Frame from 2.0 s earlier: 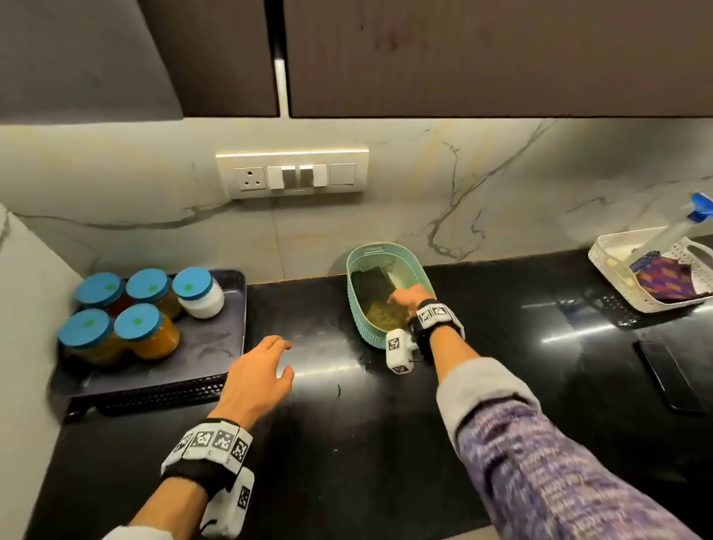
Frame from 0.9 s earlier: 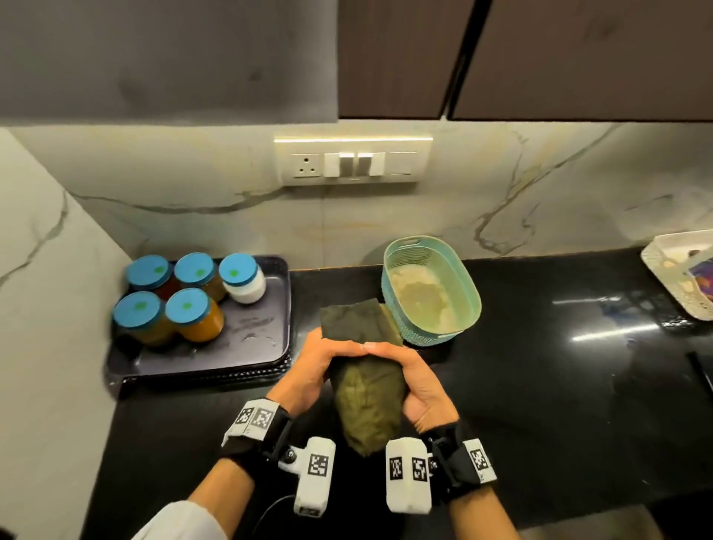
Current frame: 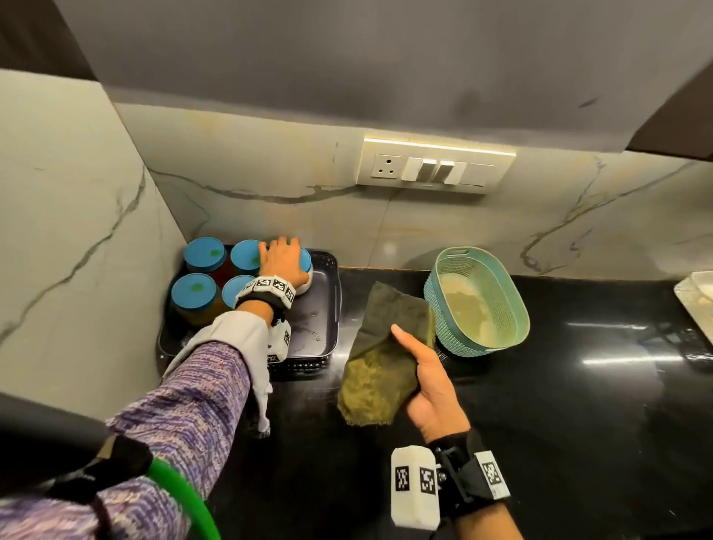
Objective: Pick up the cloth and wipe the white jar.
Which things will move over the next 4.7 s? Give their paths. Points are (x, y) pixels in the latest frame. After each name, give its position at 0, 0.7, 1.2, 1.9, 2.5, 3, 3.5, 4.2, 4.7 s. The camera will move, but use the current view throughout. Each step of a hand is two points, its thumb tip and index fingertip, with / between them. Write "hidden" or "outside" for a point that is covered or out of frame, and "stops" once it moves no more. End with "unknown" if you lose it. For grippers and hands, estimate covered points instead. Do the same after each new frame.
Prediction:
olive green cloth: (382, 356) (387, 366) (353, 432) (322, 426) (334, 426) (346, 444) (346, 464) (325, 425) (376, 444)
white salt jar with blue lid: (301, 271) (325, 395) (308, 415) (306, 413) (305, 411) (316, 415) (319, 418) (314, 418) (311, 417)
left hand: (305, 275)/(296, 246) (340, 419)/(318, 351) (335, 440)/(318, 384) (331, 434)/(314, 390) (331, 436)/(321, 390) (333, 431)/(323, 389) (331, 429)/(321, 390) (328, 437)/(319, 393) (329, 431)/(313, 391)
right hand: (388, 332)/(384, 324) (388, 378)/(381, 351) (359, 460)/(324, 420) (333, 457)/(304, 411) (345, 464)/(319, 406) (353, 477)/(327, 417) (349, 501)/(324, 433) (332, 454)/(312, 389) (374, 456)/(362, 415)

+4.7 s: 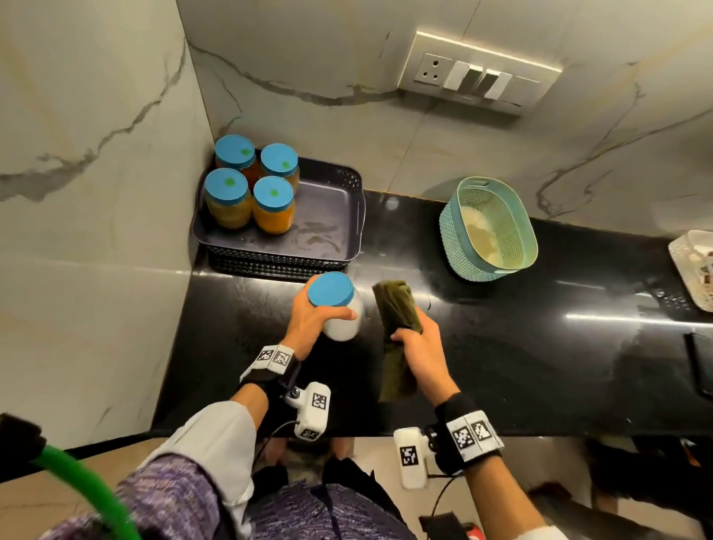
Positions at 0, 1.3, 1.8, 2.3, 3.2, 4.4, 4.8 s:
olive green cloth: (397, 328) (391, 266) (405, 241) (376, 263) (386, 255) (397, 253) (403, 254)
white salt jar with blue lid: (336, 306) (350, 264) (359, 248) (345, 251) (346, 252) (356, 250) (364, 239)
left hand: (354, 315)/(339, 286) (351, 241)/(368, 214) (370, 224)/(381, 195) (353, 215)/(358, 203) (375, 174)/(372, 181) (372, 164)/(365, 182) (398, 164)/(375, 185)
right hand: (394, 338)/(386, 304) (381, 278)/(363, 236) (392, 258)/(368, 216) (346, 285)/(378, 204) (375, 246)/(389, 189) (386, 249)/(379, 193) (362, 269)/(391, 192)

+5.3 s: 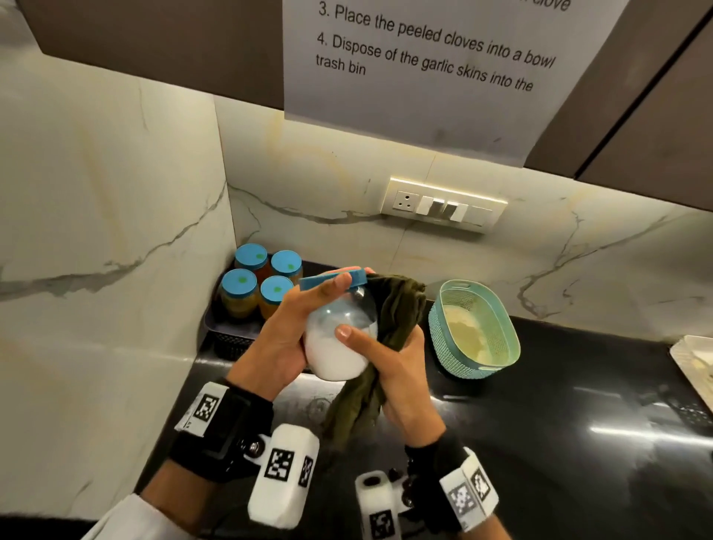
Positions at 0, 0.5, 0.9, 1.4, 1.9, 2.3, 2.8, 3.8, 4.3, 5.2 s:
olive green cloth: (387, 334) (382, 322) (365, 330) (378, 325) (368, 337) (389, 339) (380, 336) (369, 342) (397, 325) (388, 323)
left hand: (352, 282)/(366, 272) (344, 284)/(356, 270) (337, 288)/(353, 281) (350, 291)/(354, 281) (353, 278)/(351, 280) (349, 312)/(365, 292) (355, 311)/(359, 288) (349, 295)/(349, 284) (351, 294)/(370, 282) (353, 276)/(353, 277)
right hand: (341, 327)/(356, 289) (366, 300)/(358, 269) (352, 323)/(343, 290) (363, 305)/(351, 288) (325, 345)/(358, 285) (341, 340)/(358, 291) (367, 306)/(360, 280) (332, 341)/(354, 287) (347, 330)/(368, 281) (365, 313)/(367, 276)

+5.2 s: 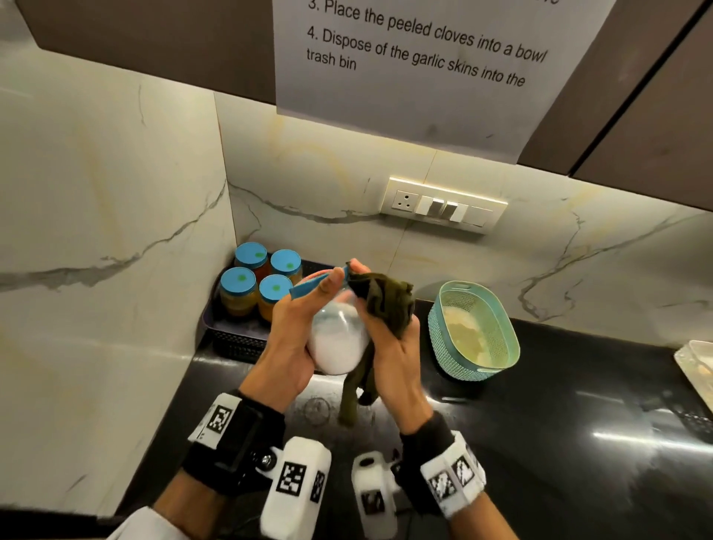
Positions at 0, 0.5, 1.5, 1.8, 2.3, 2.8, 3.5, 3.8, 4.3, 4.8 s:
olive green cloth: (381, 321) (387, 334) (357, 323) (358, 328) (373, 336) (383, 315) (345, 329) (382, 324) (366, 318) (393, 315)
white salt jar with blue lid: (334, 325) (337, 319) (317, 318) (319, 314) (332, 316) (337, 313) (315, 300) (336, 299) (325, 296) (348, 301)
left hand: (345, 273)/(347, 275) (335, 283)/(361, 275) (338, 266)/(342, 266) (340, 263)/(342, 266) (348, 275)/(360, 271) (360, 268)/(352, 265) (338, 249)/(331, 254) (346, 257)/(341, 250) (344, 262)/(331, 245) (364, 256)/(352, 256)
right hand: (358, 310)/(361, 273) (340, 330)/(358, 279) (342, 322)/(348, 272) (327, 320)/(355, 270) (339, 314)/(350, 271) (370, 288)/(362, 268) (333, 331)/(332, 277) (371, 270)/(351, 250) (344, 311)/(343, 267) (336, 322)/(365, 268)

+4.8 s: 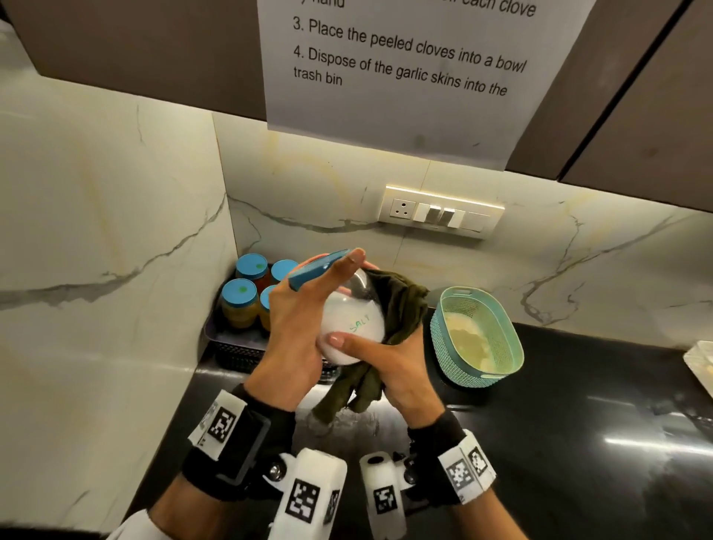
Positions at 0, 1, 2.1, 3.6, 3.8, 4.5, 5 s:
olive green cloth: (390, 323) (374, 306) (343, 349) (349, 385) (370, 361) (377, 398) (382, 421)
white salt jar with blue lid: (344, 311) (331, 287) (331, 277) (342, 290) (345, 300) (355, 307) (369, 322)
left hand: (358, 265)/(348, 265) (342, 249)/(340, 253) (327, 245)/(330, 247) (363, 277)/(331, 240) (370, 295)/(338, 255) (378, 287)/(349, 245) (404, 329)/(364, 273)
right hand: (333, 331)/(361, 277) (316, 309)/(361, 258) (320, 335)/(312, 303) (375, 318)/(344, 306) (395, 308)/(371, 297) unknown

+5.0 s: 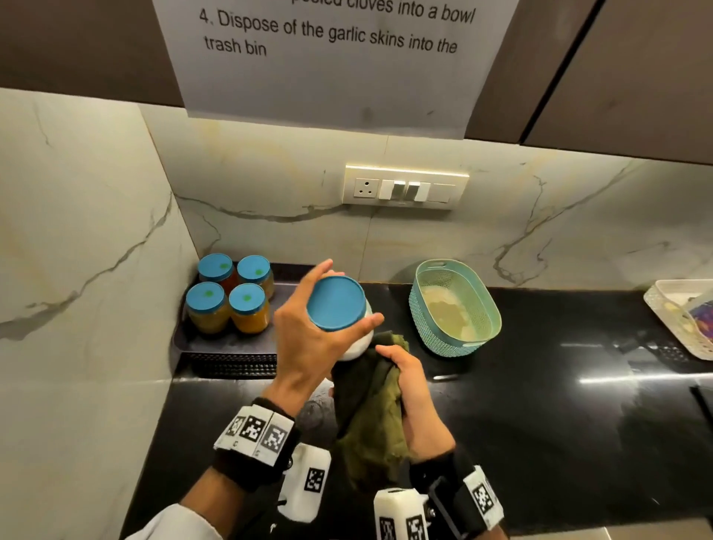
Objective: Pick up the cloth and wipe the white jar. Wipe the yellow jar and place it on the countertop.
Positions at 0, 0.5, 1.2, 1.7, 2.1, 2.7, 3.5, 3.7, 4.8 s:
olive green cloth: (370, 412) (428, 432) (492, 423) (447, 365) (449, 350) (379, 329) (332, 342) (342, 351) (315, 429)
white salt jar with blue lid: (343, 315) (411, 369) (426, 350) (400, 287) (399, 279) stops
yellow jar with blue lid: (248, 308) (248, 308) (248, 308) (248, 308) (248, 308) (248, 308) (284, 309) (314, 375) (314, 400)
left hand: (380, 318)/(331, 265) (430, 390)/(408, 345) (442, 366)/(419, 338) (412, 297)/(392, 279) (415, 285)/(390, 268) (319, 318)/(310, 301) (292, 325)/(267, 292) (318, 397)/(302, 355) (304, 407)/(309, 391)
right hand: (375, 348)/(347, 353) (430, 384)/(409, 387) (492, 381)/(472, 386) (444, 332)/(430, 339) (444, 320)/(429, 328) (375, 299)/(363, 310) (328, 315)/(330, 315) (339, 344)/(331, 345) (297, 462)/(279, 418)

